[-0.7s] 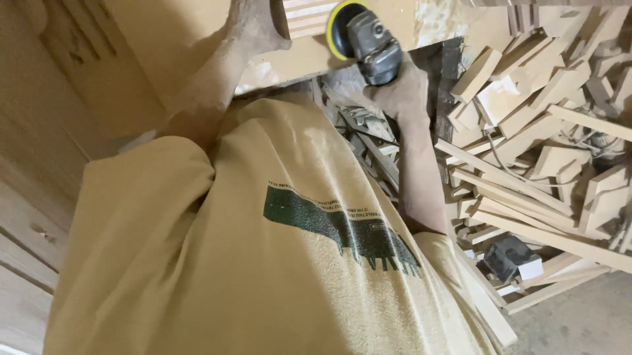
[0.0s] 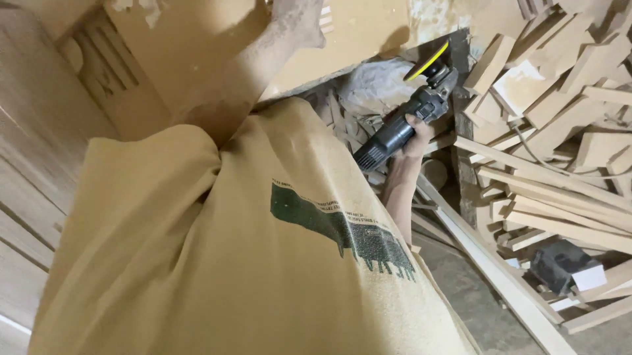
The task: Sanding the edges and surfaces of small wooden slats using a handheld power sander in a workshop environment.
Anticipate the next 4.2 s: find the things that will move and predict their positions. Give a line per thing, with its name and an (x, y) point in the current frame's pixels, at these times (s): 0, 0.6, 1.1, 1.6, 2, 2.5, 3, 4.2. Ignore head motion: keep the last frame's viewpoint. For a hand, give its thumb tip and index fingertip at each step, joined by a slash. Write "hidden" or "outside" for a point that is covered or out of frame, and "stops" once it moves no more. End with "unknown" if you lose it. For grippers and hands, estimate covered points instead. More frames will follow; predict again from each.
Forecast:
power sander with yellow disc: (417, 106) (413, 108) (366, 71) (326, 48) (310, 48) (323, 66) (334, 71) (317, 21)
stack of small wooden slats: (322, 16) (301, 31) (298, 39) (280, 44) (271, 45) (281, 46) (294, 45) (283, 43)
left hand: (321, 46)/(313, 11) (300, 59)/(264, 6) (290, 63)/(271, 39) (302, 66)/(268, 17) (307, 68)/(274, 19) (296, 70)/(273, 31) (303, 78)/(277, 36) (295, 71)/(266, 17)
right hand: (409, 119)/(403, 109) (402, 120)/(396, 109) (361, 106)/(373, 94) (342, 86)/(347, 49) (331, 86)/(338, 58) (341, 105)/(348, 70) (356, 114)/(357, 76) (336, 65)/(338, 25)

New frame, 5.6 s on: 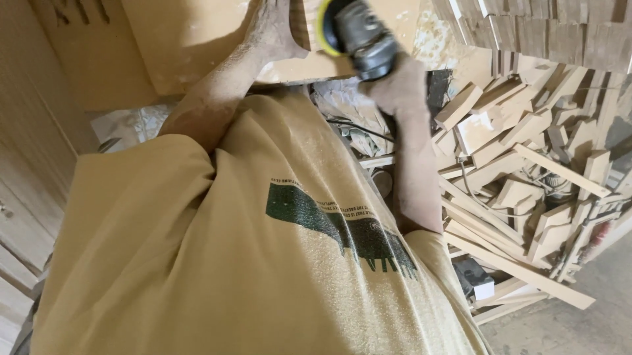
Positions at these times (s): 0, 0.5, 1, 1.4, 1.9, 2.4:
power sander with yellow disc: (363, 41) (341, 20) (372, 33) (362, 56) (420, 85) (401, 121)
stack of small wooden slats: (307, 25) (300, 34) (312, 20) (306, 20) (330, 23) hidden
left hand: (307, 56)/outside (307, 54)/outside (305, 55)/outside (304, 53)/outside (323, 54)/outside unknown
right hand: (368, 93)/(376, 53) (353, 62)/(361, 28) (375, 85)/(388, 52) (367, 103)/(383, 67) (400, 110)/(407, 99) (384, 135)/(391, 128)

